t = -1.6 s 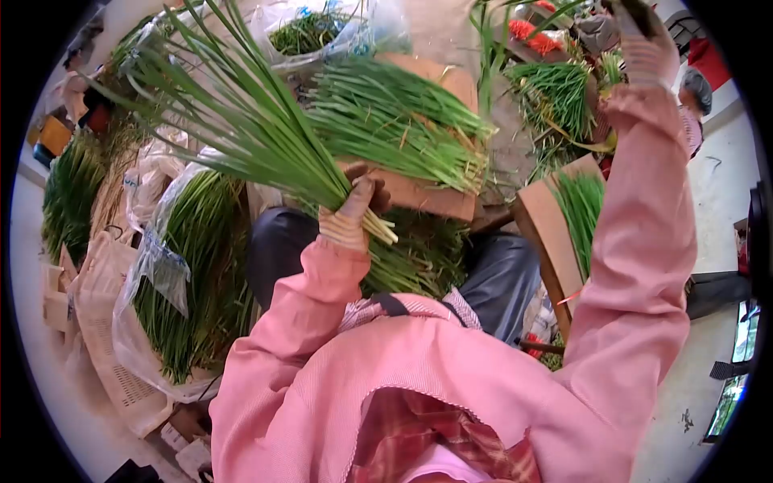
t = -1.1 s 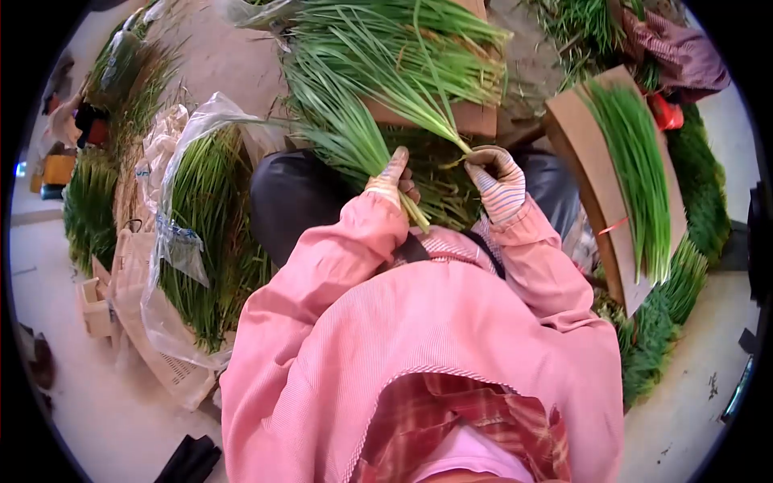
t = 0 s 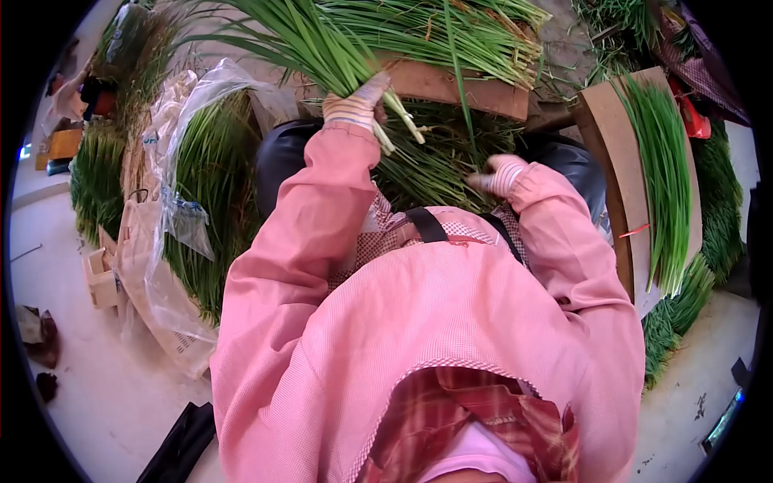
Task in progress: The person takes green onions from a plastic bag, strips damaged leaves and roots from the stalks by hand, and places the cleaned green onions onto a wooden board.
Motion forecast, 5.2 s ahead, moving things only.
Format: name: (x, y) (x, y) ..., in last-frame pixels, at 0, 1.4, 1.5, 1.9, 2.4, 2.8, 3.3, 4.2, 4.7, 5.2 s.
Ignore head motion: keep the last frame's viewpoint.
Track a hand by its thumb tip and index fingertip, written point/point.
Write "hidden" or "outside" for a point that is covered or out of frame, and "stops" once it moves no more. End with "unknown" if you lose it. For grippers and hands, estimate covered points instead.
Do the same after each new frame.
bunch of green onions: (324, 54) (391, 66) (386, 85) (393, 83) (145, 107) (406, 46) (275, 84) (407, 53) (359, 5) (151, 37)
left hand: (389, 73)/(378, 81) (422, 98)/(415, 113) (427, 112)/(421, 129) (434, 114)/(426, 125) (215, 64)/(221, 61) (473, 85)/(467, 70) (340, 76)/(336, 74) (454, 106)/(457, 113) (426, 48)/(425, 68) outside
right hand: (474, 181)/(486, 173) (458, 136)/(456, 134) (460, 141)/(456, 141) (445, 131)/(444, 137) (489, 137)/(491, 130) (510, 91)/(520, 75) (533, 79)/(536, 69) (470, 169)/(461, 171) (472, 137)/(463, 151) (464, 172)/(456, 150)

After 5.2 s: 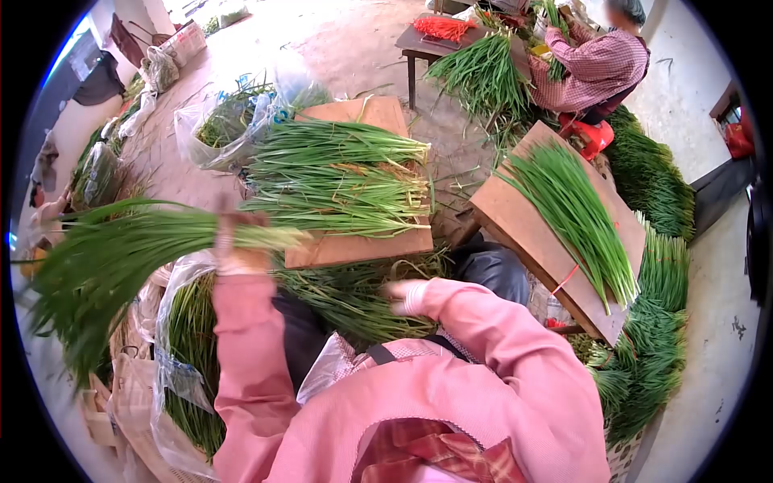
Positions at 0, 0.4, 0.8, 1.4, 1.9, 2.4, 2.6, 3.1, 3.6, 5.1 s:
bunch of green onions: (151, 239) (194, 246) (254, 266) (244, 273) (299, 266) (327, 254) (334, 252) (293, 260) (166, 262) (229, 286)
green onion stalk: hidden hidden hidden (380, 192) (378, 226) (351, 263) hidden hidden hidden hidden
left hand: (225, 215)/(225, 200) (244, 233)/(235, 221) (274, 253)/(275, 255) (281, 267)/(282, 258) (353, 276)/(349, 270) (356, 271)/(363, 271) (376, 278)/(372, 269) (339, 270)/(333, 268) (210, 248)/(216, 248) (284, 281)/(278, 264)
right hand: (395, 309)/(385, 293) (393, 313)/(391, 306) (418, 230)/(418, 218) (423, 183)/(426, 179) (410, 256)/(408, 245) (407, 306)/(391, 287) (373, 316)/(370, 300) (366, 279)/(368, 275) (411, 227)/(411, 215) (431, 55)/(434, 66)

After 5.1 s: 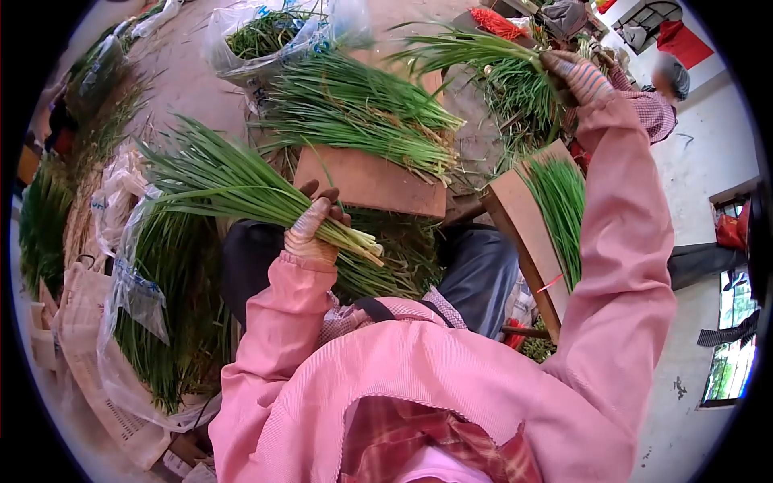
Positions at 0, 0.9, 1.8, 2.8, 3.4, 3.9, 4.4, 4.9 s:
bunch of green onions: (248, 191) (340, 170) (331, 180) (315, 178) (165, 138) (244, 162) (246, 176) (260, 196)
few green onion stalks: hidden hidden hidden hidden hidden hidden (421, 109) (412, 148)
left hand: (321, 200)/(313, 181) (374, 199)/(370, 193) (366, 202)/(364, 191) (358, 196)/(358, 194) (229, 137)/(230, 132) (293, 174)/(285, 159) (301, 198)/(297, 177) (314, 213)/(304, 193)
right hand: (543, 53)/(536, 61) (401, 250)/(396, 236) (379, 223)/(376, 218) (383, 214)/(387, 208) (447, 162)/(451, 146) (458, 161)/(459, 158) (479, 119)/(484, 115) (453, 170)/(453, 160)

